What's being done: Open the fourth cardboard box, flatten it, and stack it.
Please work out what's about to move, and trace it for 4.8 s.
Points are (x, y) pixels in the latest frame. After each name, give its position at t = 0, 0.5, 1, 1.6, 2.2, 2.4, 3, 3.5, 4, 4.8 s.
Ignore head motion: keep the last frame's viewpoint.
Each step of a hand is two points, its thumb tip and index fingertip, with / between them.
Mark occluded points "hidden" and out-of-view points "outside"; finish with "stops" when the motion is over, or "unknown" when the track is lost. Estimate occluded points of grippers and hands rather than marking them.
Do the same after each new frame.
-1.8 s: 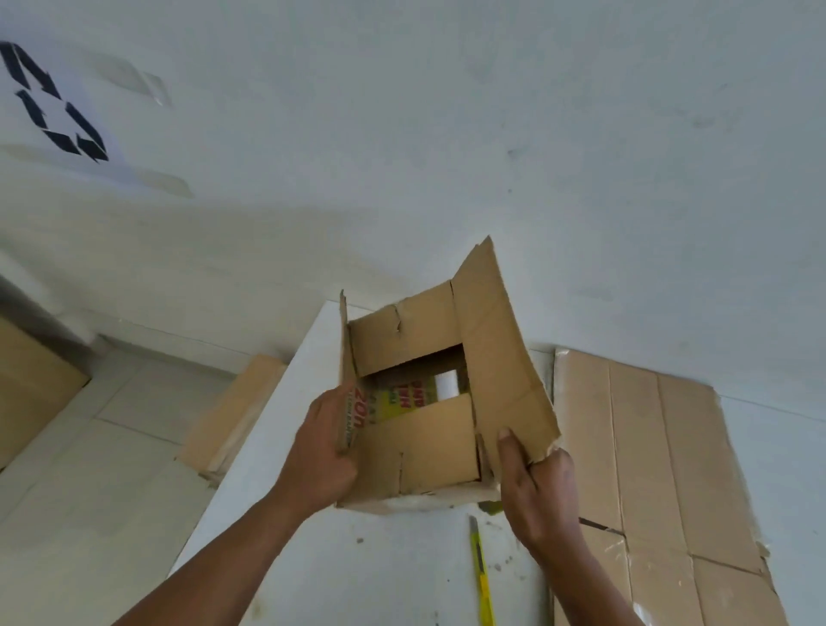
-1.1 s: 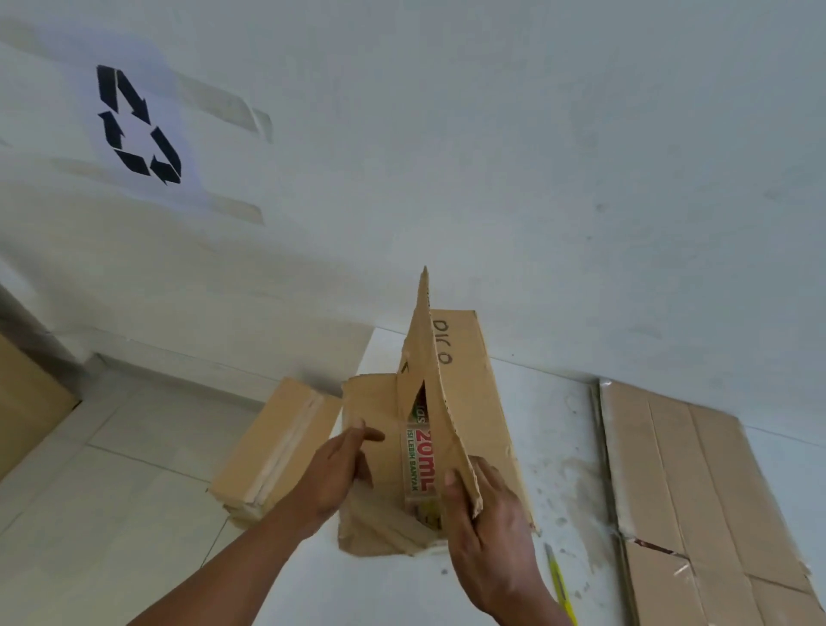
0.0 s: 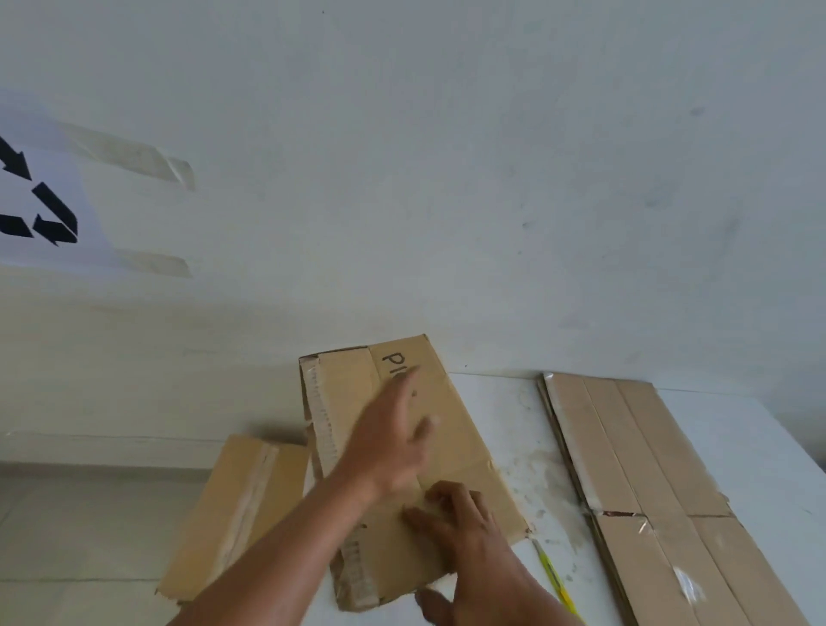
cardboard box marked PICO: (400, 465) (445, 460) (548, 448) (530, 450) (489, 447) (488, 432) (452, 430) (400, 501) (394, 503) (695, 492)
left hand: (434, 414)/(413, 358) (476, 422)/(441, 387) (504, 395)/(497, 400) (483, 430)/(504, 422) (487, 414)/(495, 376) (532, 388)/(507, 369) (496, 487)/(461, 413) (381, 520)/(386, 484) (330, 494)/(298, 497) (565, 471)/(538, 448)
right hand: (415, 591)/(396, 506) (493, 456)/(487, 473) (507, 405)/(477, 409) (508, 440)/(500, 470) (454, 381)/(448, 384) (486, 354)/(473, 354) (500, 424)/(487, 438) (463, 491)/(476, 495) (466, 494)/(473, 512) (724, 482)/(721, 492)

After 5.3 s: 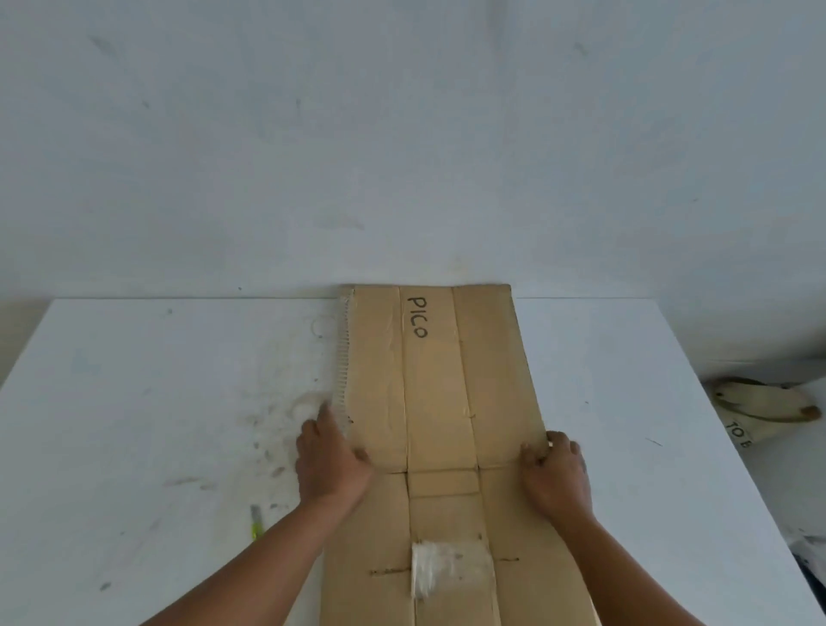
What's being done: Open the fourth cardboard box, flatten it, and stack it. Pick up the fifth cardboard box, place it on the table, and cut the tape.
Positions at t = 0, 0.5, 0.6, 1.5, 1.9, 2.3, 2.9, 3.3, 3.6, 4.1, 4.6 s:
plain cardboard box with green print inside: outside outside outside outside outside outside outside outside outside (13, 462) outside
left hand: (362, 448)/(326, 399) (437, 446)/(412, 392) (438, 448)/(413, 377) (442, 564)/(414, 464) (429, 579)/(407, 470) (365, 568)/(368, 494) outside outside outside outside outside
right hand: (528, 446)/(543, 438) (455, 435)/(472, 394) (454, 435)/(472, 395) (447, 495)/(470, 439) (446, 497)/(469, 440) (444, 494)/(467, 440) outside outside outside/(20, 484) (37, 490)/(60, 503) outside

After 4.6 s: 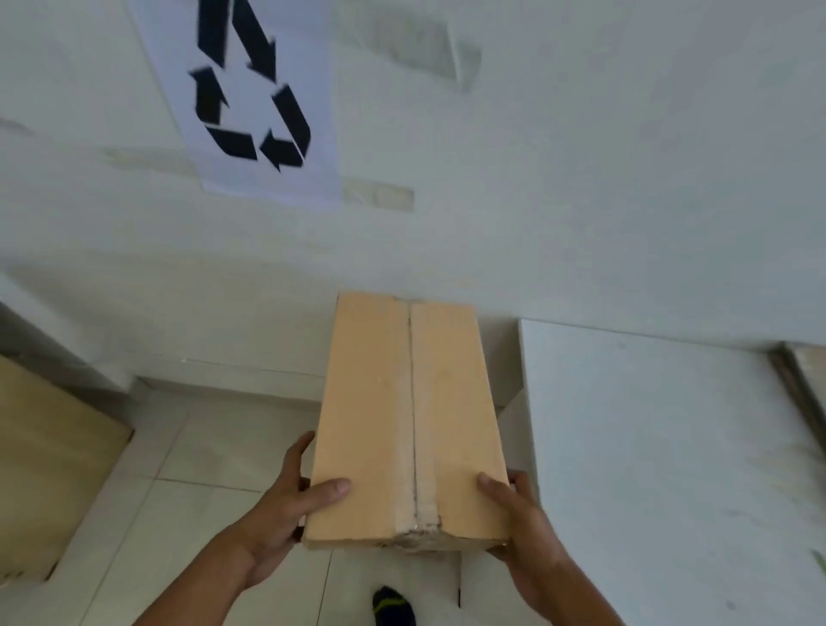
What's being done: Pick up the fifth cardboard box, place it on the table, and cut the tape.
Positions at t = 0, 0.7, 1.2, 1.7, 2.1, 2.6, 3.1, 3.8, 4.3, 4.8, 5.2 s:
plain cardboard box with green print inside: (409, 421) (754, 557) (765, 543) (787, 537) (759, 531) (757, 526) (746, 524) (751, 527) (749, 525) (781, 534) (783, 532)
yellow utility knife: (818, 561) (818, 561) outside outside (719, 464) (668, 430) (659, 415) (687, 456) (772, 550) (798, 569) outside
left hand: (353, 503)/(327, 434) (730, 594)/(638, 508) (773, 577)/(688, 530) (786, 573)/(713, 472) (763, 570)/(688, 456) (716, 520)/(663, 415) (717, 521)/(664, 415) (716, 523)/(660, 416) (712, 517)/(662, 419) outside/(758, 537) outside/(755, 535)
right hand: (472, 482)/(482, 477) outside outside outside (787, 497)/(752, 454) (727, 490)/(707, 421) (717, 448)/(695, 407) (752, 504)/(721, 460) outside/(825, 582) outside outside

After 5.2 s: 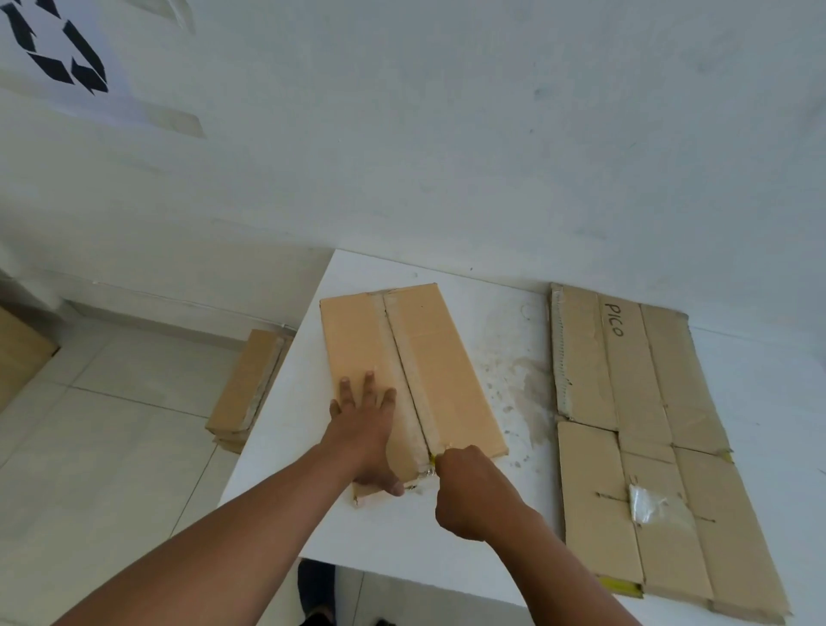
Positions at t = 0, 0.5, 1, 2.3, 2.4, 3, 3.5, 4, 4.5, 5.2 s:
plain cardboard box with green print inside: (407, 381) (409, 384) (411, 384) (407, 382) (409, 382) (402, 381) (405, 383) (404, 382) (399, 380) (403, 345)
yellow utility knife: (435, 461) (444, 478) (444, 479) (438, 493) (427, 498) (442, 478) (444, 476) (455, 472) (509, 480) (494, 367)
left hand: (401, 489)/(388, 383) (399, 494)/(433, 409) (402, 498)/(433, 441) (394, 499)/(423, 438) (395, 498)/(425, 438) (427, 436)/(476, 414) (431, 430)/(509, 432) (429, 430)/(494, 425) (422, 449)/(454, 399) (358, 342)/(339, 298)
right hand: (453, 486)/(448, 486) (464, 508)/(453, 501) (460, 507)/(447, 468) (454, 522)/(443, 480) (442, 531)/(428, 484) (478, 529)/(455, 468) (482, 524)/(459, 459) (492, 500)/(459, 457) (495, 494)/(494, 497) (447, 397)/(487, 390)

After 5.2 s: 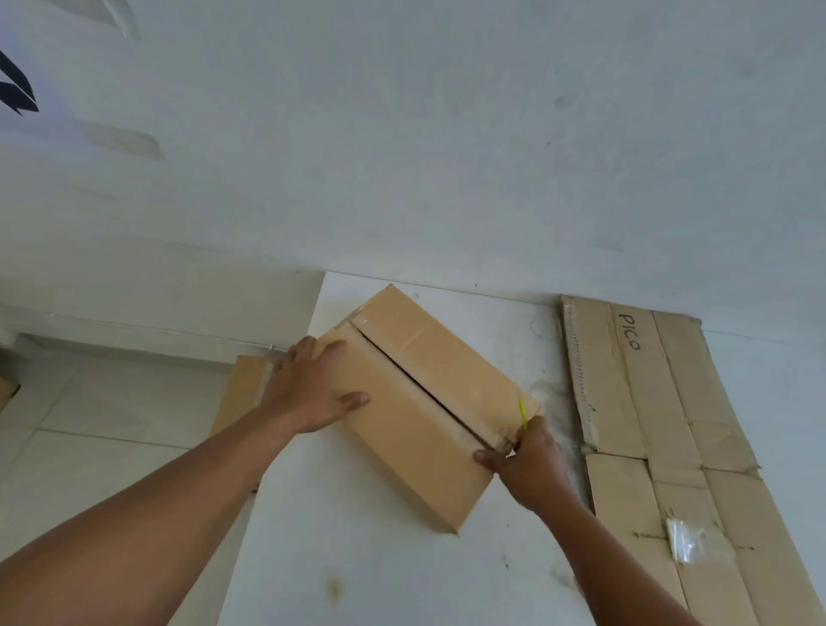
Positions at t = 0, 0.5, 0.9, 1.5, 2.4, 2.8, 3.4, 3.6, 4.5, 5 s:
plain cardboard box with green print inside: (419, 394) (427, 385) (461, 421) (449, 394) (437, 388) stops
yellow utility knife: (523, 413) (551, 414) (558, 439) (519, 341) (480, 455) (473, 486) (458, 514) (464, 509) (475, 494) (512, 486)
left hand: (369, 395)/(341, 342) (398, 423)/(336, 388) (455, 494)/(410, 486) (435, 428)/(441, 381) (429, 445)/(446, 401) (429, 454)/(441, 410) (441, 467)/(446, 438) (446, 471)/(443, 438) (450, 454)/(533, 439) (449, 448)/(534, 441)
right hand: (474, 451)/(517, 438) (505, 437)/(543, 433) (488, 470)/(527, 458) (494, 386)/(512, 359) (488, 470)/(475, 466) (485, 502)/(475, 484) (465, 544)/(442, 530) (467, 531)/(459, 488) (486, 575)/(474, 515) (528, 517)/(503, 462)

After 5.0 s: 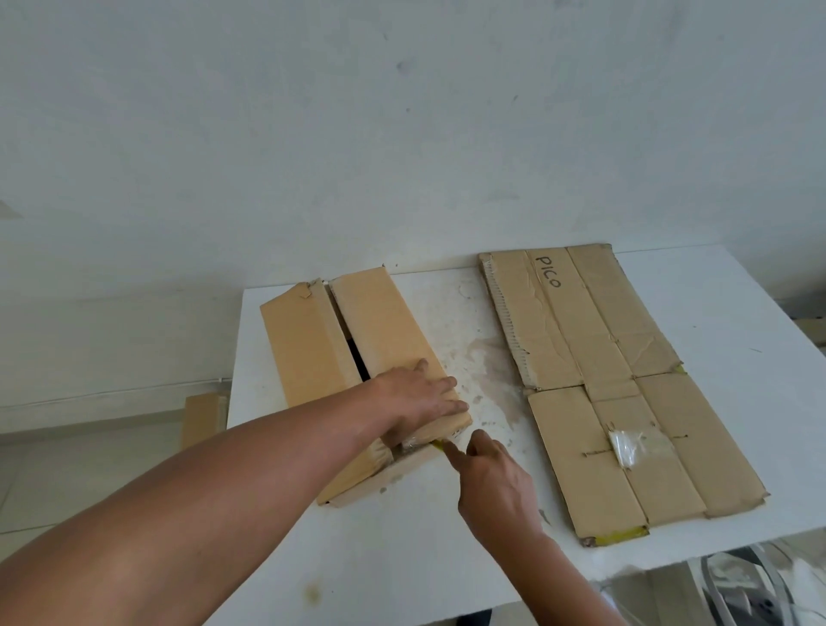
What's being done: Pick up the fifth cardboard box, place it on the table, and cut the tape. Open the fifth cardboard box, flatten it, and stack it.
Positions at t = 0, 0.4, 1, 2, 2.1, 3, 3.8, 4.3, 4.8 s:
plain cardboard box with green print inside: (364, 378) (364, 375) (367, 373) (362, 375) (343, 384) (282, 421) (283, 409) (322, 387) (331, 392)
yellow utility knife: (440, 445) (494, 453) (520, 506) (506, 471) stops
left hand: (386, 428)/(466, 398) (396, 434)/(446, 372) (370, 447)/(344, 365) (277, 464)/(261, 406) (283, 446)/(272, 400) (245, 376)/(261, 362) (331, 341)/(317, 280) (372, 322)/(342, 295) (367, 310)/(358, 300)
right hand: (471, 470)/(439, 426) (513, 468)/(505, 465) (492, 448)/(500, 438) (463, 363)/(456, 358) (420, 382)/(412, 373) (300, 448)/(281, 405) (263, 531)/(257, 464) (435, 364)/(432, 373) (394, 333)/(374, 332)

